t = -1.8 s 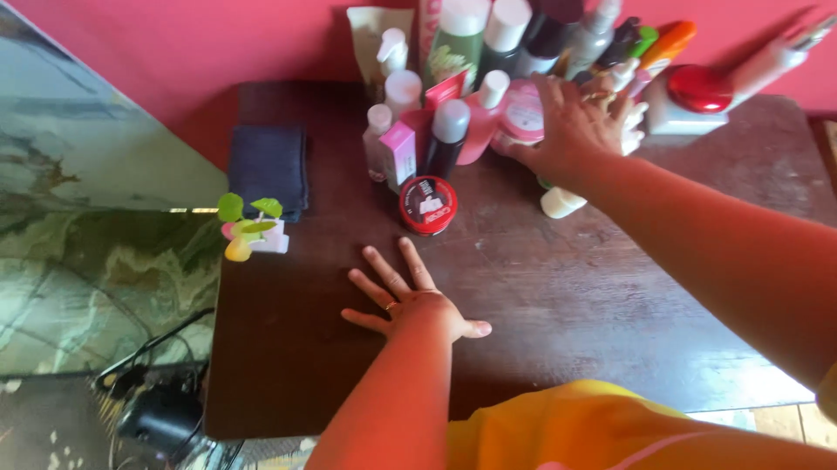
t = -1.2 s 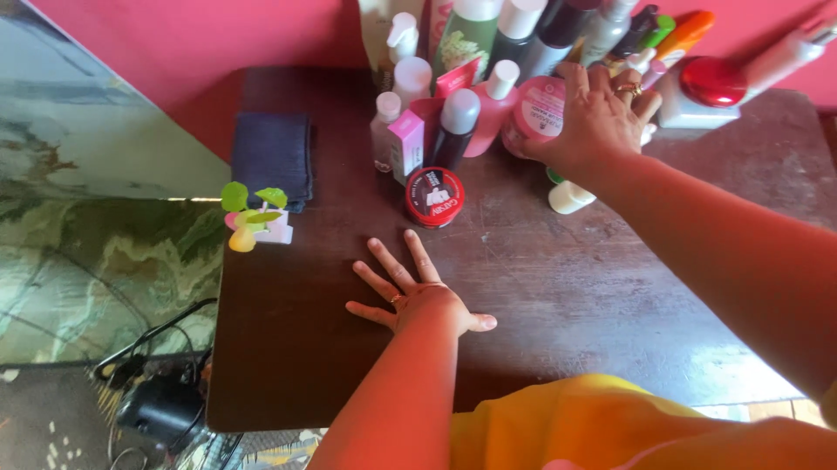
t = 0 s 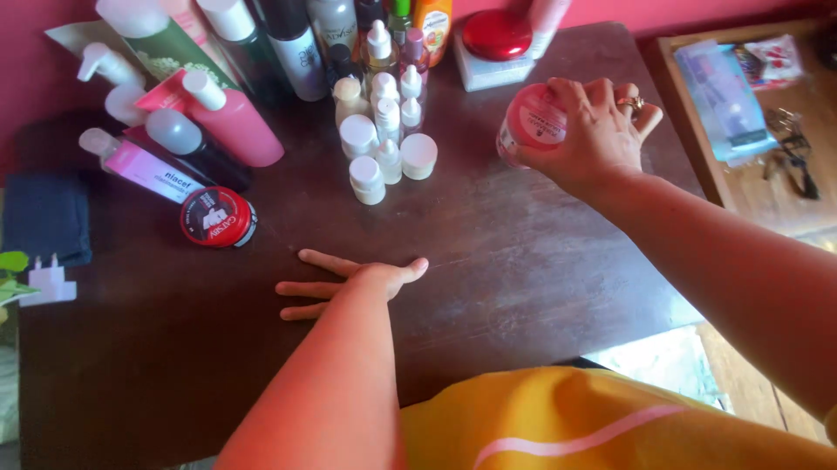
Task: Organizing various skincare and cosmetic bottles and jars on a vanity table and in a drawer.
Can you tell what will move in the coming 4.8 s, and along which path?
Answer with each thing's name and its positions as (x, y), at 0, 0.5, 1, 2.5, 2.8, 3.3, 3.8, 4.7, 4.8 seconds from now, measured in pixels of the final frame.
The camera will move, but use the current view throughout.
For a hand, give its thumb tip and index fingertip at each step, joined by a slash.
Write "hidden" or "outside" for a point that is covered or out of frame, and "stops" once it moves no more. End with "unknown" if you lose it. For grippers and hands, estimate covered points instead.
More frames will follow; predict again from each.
pink round jar: (536, 125) (519, 104) (504, 101) (504, 101) (504, 101) (504, 101) (510, 96) (610, 28) (609, 29)
pale pink spray bottle with silver collar: (548, 20) (548, 20) (548, 20) (501, 39) (496, 44) stops
left hand: (417, 272)/(327, 262) (460, 267)/(332, 260) (460, 267)/(331, 264) (464, 265)/(337, 257) (466, 262)/(338, 257) (469, 261)/(341, 252) (465, 259)/(337, 249) (467, 260)/(343, 249) (469, 262)/(344, 249)
right hand: (508, 160)/(557, 84) (492, 144)/(525, 62) (594, 7)/outside (509, 21)/outside (490, 40)/(512, 16) (487, 45)/(517, 8) (492, 138)/(498, 78) (593, 51)/outside (591, 50)/outside

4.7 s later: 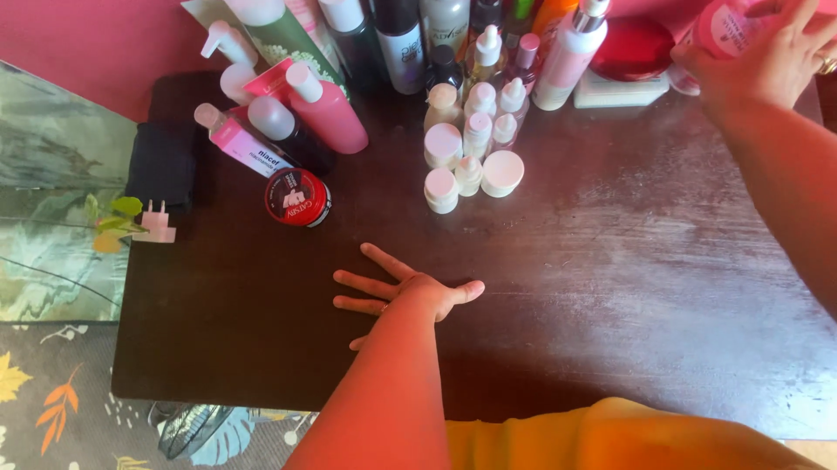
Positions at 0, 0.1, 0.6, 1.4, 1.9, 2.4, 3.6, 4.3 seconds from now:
red Gatsby hair wax jar: (297, 198) (297, 198) (297, 198) (297, 198) (297, 198) (297, 198) (274, 196) (484, 347)
left hand: (483, 284)/(359, 248) (485, 287)/(361, 249) (486, 286)/(361, 250) (484, 285)/(357, 251) (486, 285)/(359, 251) (487, 282)/(353, 254) (324, 210)/(241, 177) (488, 374)/(482, 301)
right hand: (690, 63)/outside (688, 61)/outside (681, 75)/(767, 6) (640, 85)/(637, 87) (671, 90)/(716, 62) (559, 241)/(600, 187) (490, 381)/(494, 331) (497, 350)/(494, 300)

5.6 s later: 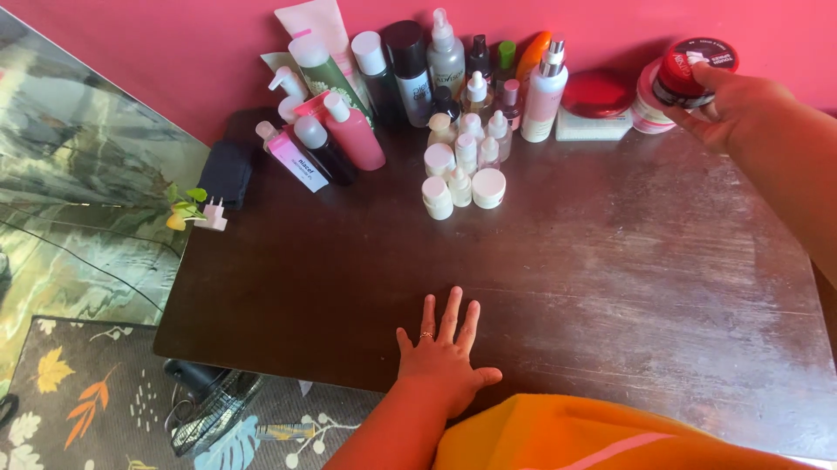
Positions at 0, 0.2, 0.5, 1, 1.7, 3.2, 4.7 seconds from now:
red Gatsby hair wax jar: (693, 72) (694, 73) (696, 79) (692, 73) (680, 66) (598, 100) (598, 100)
squat white cream jar: (488, 188) (488, 188) (488, 188) (488, 188) (488, 188) (488, 188) (502, 154)
left hand: (497, 375)/(474, 302) (499, 375)/(476, 302) (500, 382)/(477, 306) (499, 387)/(479, 308) (494, 387)/(482, 309) (431, 215)/(407, 156) (504, 153)/(511, 140)
right hand: (701, 64)/(712, 77) (702, 68)/(710, 81) (718, 74)/(717, 83) (699, 76)/(696, 78) (691, 69)/(687, 71) (485, 349)/(574, 265) (491, 339)/(577, 256)

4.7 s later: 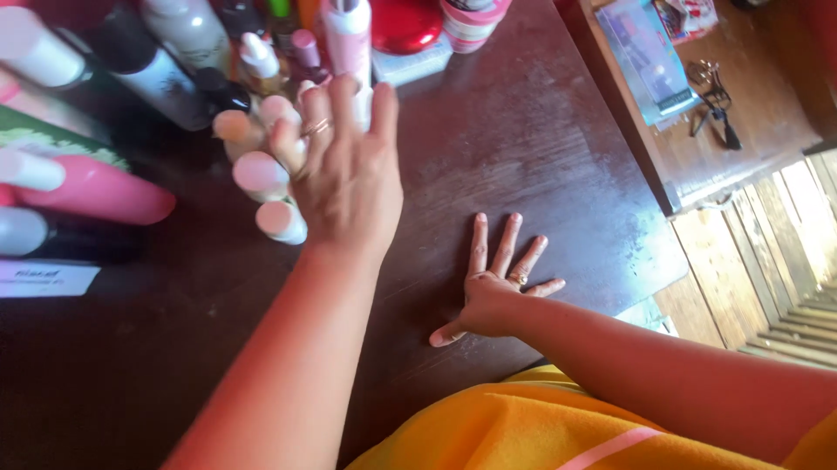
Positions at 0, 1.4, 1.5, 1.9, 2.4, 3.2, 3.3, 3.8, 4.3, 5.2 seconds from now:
squat white cream jar: (362, 107) (414, 123) stops
white bottle with green label: (262, 176) (357, 332) (391, 304) (477, 143) (474, 77) (456, 113) stops
small narrow white jar: (280, 222) (280, 222) (280, 222) (280, 222) (280, 222) (339, 239) (341, 236) (398, 295) (409, 119) (373, 172)
left hand: (371, 125)/(373, 104) (364, 321)/(332, 291) (385, 308)/(358, 283) (456, 365)/(416, 283) (437, 367)/(406, 322) (365, 241)/(309, 211) (360, 236)/(313, 219) (412, 273)/(377, 252) (422, 371)/(353, 307) (420, 389)/(358, 313)
right hand: (431, 342)/(487, 212) (389, 334)/(370, 254) (392, 302)/(376, 263) (457, 173)/(478, 128) (454, 110)/(485, 50) (456, 225)/(473, 166) (447, 234)/(454, 183) (411, 276)/(398, 235) (409, 115)/(440, 77) (363, 216)/(391, 173)

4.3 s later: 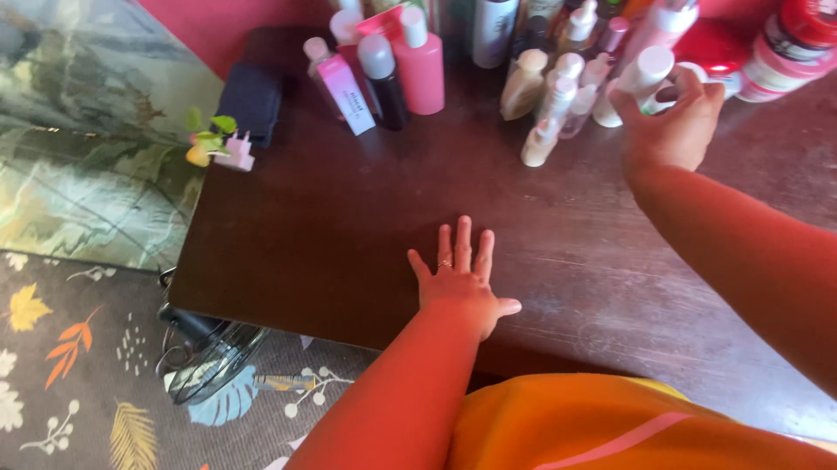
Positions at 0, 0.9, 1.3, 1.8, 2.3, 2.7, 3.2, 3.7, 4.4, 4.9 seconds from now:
small narrow white jar: (645, 72) (666, 52) stops
small whitish dropper bottle: (539, 144) (539, 144) (561, 132) (686, 116) (701, 118) stops
small clear pinkish dropper bottle: (577, 114) (577, 114) (577, 114) (577, 114) (577, 114) (599, 116) (637, 124) (663, 115) stops
slim white spray bottle: (556, 103) (556, 103) (556, 103) (556, 103) (556, 103) (556, 103) (556, 103) (556, 103) (593, 110) (617, 113)
left hand: (517, 307)/(485, 230) (509, 319)/(488, 235) (506, 317)/(498, 234) (504, 319)/(498, 234) (506, 319)/(502, 235) (504, 319)/(504, 235) (499, 321)/(497, 237) stops
right hand: (613, 100)/(659, 79) (533, 161)/(577, 136) (538, 139)/(590, 123) (660, 123)/(720, 113) (623, 143)/(677, 114) (600, 110)/(618, 68) (633, 120)/(649, 109) (639, 105)/(668, 77) (597, 110)/(634, 71) (622, 111)/(658, 77)

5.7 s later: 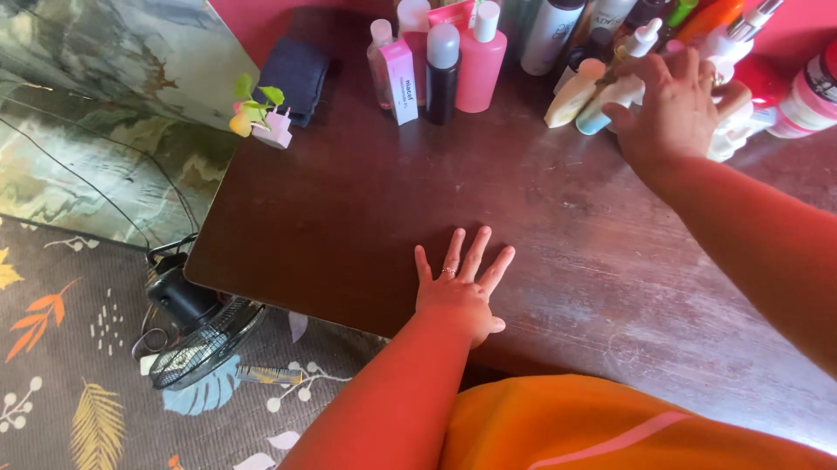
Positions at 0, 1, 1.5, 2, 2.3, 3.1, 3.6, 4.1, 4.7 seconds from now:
small bottle with blue base: (608, 106) (648, 130) stops
cream-colored curvy bottle: (573, 94) (573, 94) (573, 94) (604, 71) (568, 90) (814, 190) (791, 156) (836, 152) (836, 152)
left hand: (501, 328)/(509, 247) (496, 331)/(502, 250) (498, 213)/(497, 159) (618, 96)/(656, 28) (584, 92)/(603, 57) (758, 257)/(832, 149) (627, 339)/(628, 254) (562, 187)/(582, 114) (512, 5)/(505, 4)
right hand: (610, 114)/(622, 76) outside outside outside outside (799, 215)/(833, 190) (757, 172)/(793, 164) (803, 228)/outside (746, 343)/(742, 325)

